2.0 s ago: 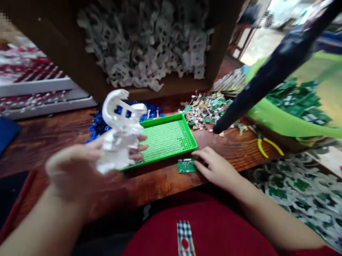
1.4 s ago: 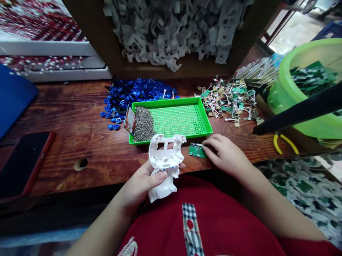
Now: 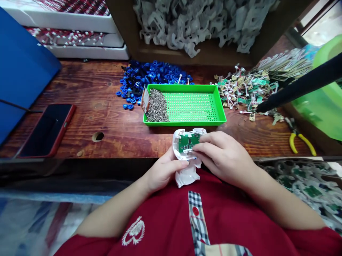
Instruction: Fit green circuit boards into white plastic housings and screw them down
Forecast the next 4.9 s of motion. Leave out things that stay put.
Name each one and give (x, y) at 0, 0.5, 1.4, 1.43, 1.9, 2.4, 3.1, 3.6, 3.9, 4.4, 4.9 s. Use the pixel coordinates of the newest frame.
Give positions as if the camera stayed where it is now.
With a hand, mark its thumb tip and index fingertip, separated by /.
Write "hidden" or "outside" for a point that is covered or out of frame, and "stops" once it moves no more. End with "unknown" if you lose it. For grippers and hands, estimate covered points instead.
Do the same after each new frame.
white plastic housing: (187, 158) (186, 157) (185, 161) (185, 161) (185, 159) (192, 158) (171, 150) (162, 146) (150, 146) (159, 134) (170, 142)
square green circuit board: (189, 142) (189, 141) (184, 143) (184, 143) (185, 143) (188, 147) (173, 131) (161, 128) (146, 129) (152, 121) (166, 127)
small blue plastic button: hidden hidden hidden hidden hidden hidden hidden hidden hidden (167, 140) (175, 146)
left hand: (189, 163)/(191, 143) (190, 158)/(192, 145) (187, 147)/(189, 140) (187, 147)/(188, 139) (186, 147)/(183, 139) (192, 153)/(189, 140) (170, 151)/(174, 139) (169, 147)/(162, 133) (155, 144)/(153, 133) (169, 154)/(159, 126) (185, 158)/(172, 131)
right hand: (197, 154)/(195, 150) (196, 153)/(194, 150) (193, 155)/(191, 153) (193, 155)/(191, 153) (197, 154)/(196, 149) (196, 148)/(198, 141) (237, 108)/(234, 109) (194, 83)/(194, 83) (189, 81)/(193, 80) (175, 151)/(168, 144) (183, 160)/(174, 156)

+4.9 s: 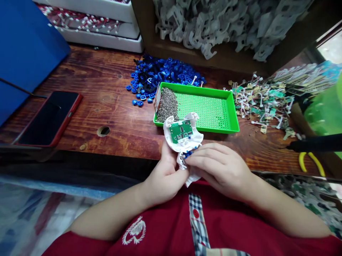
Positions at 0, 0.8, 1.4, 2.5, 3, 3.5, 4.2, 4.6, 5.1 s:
white plastic housing: (184, 148) (189, 151) (192, 153) (206, 152) (206, 120) (200, 125) stops
square green circuit board: (181, 131) (187, 134) (191, 134) (205, 136) (198, 110) (199, 115) stops
small blue plastic button: (189, 153) (188, 158) (192, 159) (201, 158) (204, 125) (197, 132) stops
narrow green circuit board with wire: hidden hidden hidden hidden (296, 139) (227, 160) (212, 163) (214, 161) (206, 168)
left hand: (198, 166)/(185, 136) (197, 168)/(192, 143) (199, 166)/(196, 142) (218, 163)/(210, 146) (214, 128)/(213, 124) unknown
right hand: (196, 169)/(187, 163) (197, 168)/(192, 160) (205, 168)/(198, 158) (263, 135)/(267, 131) (301, 143)/(304, 141) (233, 172)/(236, 165) (219, 176)/(222, 165) (219, 169)/(221, 159) (219, 174)/(215, 170)

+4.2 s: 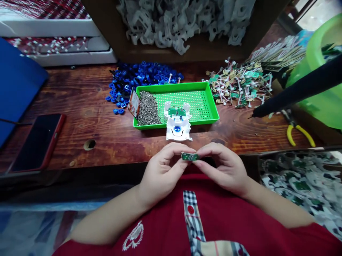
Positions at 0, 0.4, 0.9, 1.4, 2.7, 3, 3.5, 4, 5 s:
narrow green circuit board with wire: (189, 156) (192, 154) (183, 163) (202, 142) (194, 140) (197, 140) (191, 151) (192, 149) (186, 150)
left hand: (188, 159)/(194, 154) (181, 163)/(189, 152) (172, 170)/(177, 162) (108, 94)/(114, 91) (185, 158)/(183, 152) (188, 159)/(185, 154) (190, 162)/(186, 157) (187, 162)/(183, 158) (185, 158)/(190, 153)
right hand: (199, 167)/(198, 156) (200, 161)/(198, 151) (198, 165)/(189, 163) (210, 154)/(209, 146) (201, 151)/(200, 136) (203, 152)/(206, 138) (200, 160)/(196, 149) (199, 158)/(196, 149) (194, 160)/(190, 153)

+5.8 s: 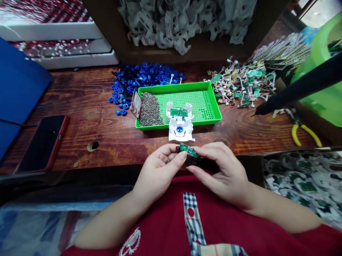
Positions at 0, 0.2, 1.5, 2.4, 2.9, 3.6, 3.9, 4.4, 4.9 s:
white plastic housing: (180, 122) (180, 122) (179, 124) (182, 126) (181, 130) (182, 136) (186, 138) (189, 141) (190, 141)
square green circuit board: (179, 112) (179, 112) (177, 113) (181, 112) (180, 116) (181, 118) (185, 122) (189, 125) (189, 126)
narrow green circuit board with wire: (189, 150) (188, 149) (189, 101) (182, 137) (180, 142) (182, 145) (186, 149) (189, 152) (189, 153)
black plastic bracket: (188, 156) (188, 156) (190, 107) (184, 144) (182, 147) (184, 149) (187, 152) (190, 155) (190, 155)
left hand: (187, 154)/(188, 151) (186, 153)/(187, 149) (174, 145)/(169, 137) (187, 157)/(182, 126) (188, 155)/(183, 130) (183, 150)/(184, 133) (185, 156)/(187, 135) (186, 160)/(190, 139) (187, 158)/(189, 137)
right hand: (193, 169)/(195, 150) (192, 168)/(195, 149) (192, 117)/(196, 101) (193, 153)/(187, 134) (193, 154)/(184, 139) (195, 153)/(193, 140) (192, 155)/(189, 145) stops

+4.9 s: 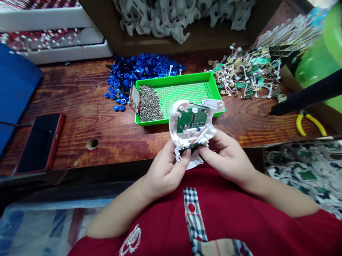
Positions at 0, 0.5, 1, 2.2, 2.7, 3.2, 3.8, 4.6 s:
white plastic housing: (193, 135) (190, 137) (189, 136) (185, 139) (187, 148) (191, 154) (188, 145) (187, 145)
square green circuit board: (192, 119) (190, 119) (188, 120) (184, 124) (185, 132) (189, 140) (183, 132) (183, 131)
narrow green circuit board with wire: (193, 146) (191, 147) (190, 146) (185, 150) (186, 155) (191, 160) (189, 151) (188, 151)
black plastic bracket: (194, 149) (192, 151) (190, 150) (187, 155) (190, 163) (193, 165) (191, 156) (190, 155)
black electric screwdriver: (309, 94) (309, 94) (309, 94) (309, 94) (302, 68) (297, 53) (267, 16) (278, 58)
left hand: (191, 153)/(193, 131) (190, 153)/(192, 135) (188, 154)/(190, 135) (191, 153)/(189, 137) (194, 160)/(197, 152) (205, 171)/(204, 159) (202, 160)/(199, 144) (200, 156)/(197, 144)
right hand: (199, 149)/(192, 136) (198, 149)/(191, 135) (197, 149)/(190, 139) (195, 155)/(188, 145) unknown

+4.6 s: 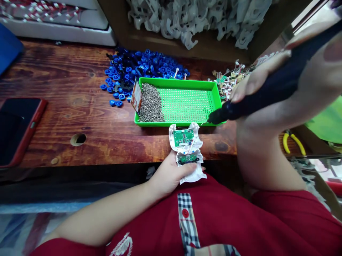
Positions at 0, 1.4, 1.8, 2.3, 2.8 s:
black electric screwdriver: (281, 82) (287, 85) (273, 53) (266, 53) (282, 142)
right hand: (333, 26)/(292, 45) (331, 56)/(298, 63) (253, 49)/(252, 56) (240, 57)/(242, 58) unknown

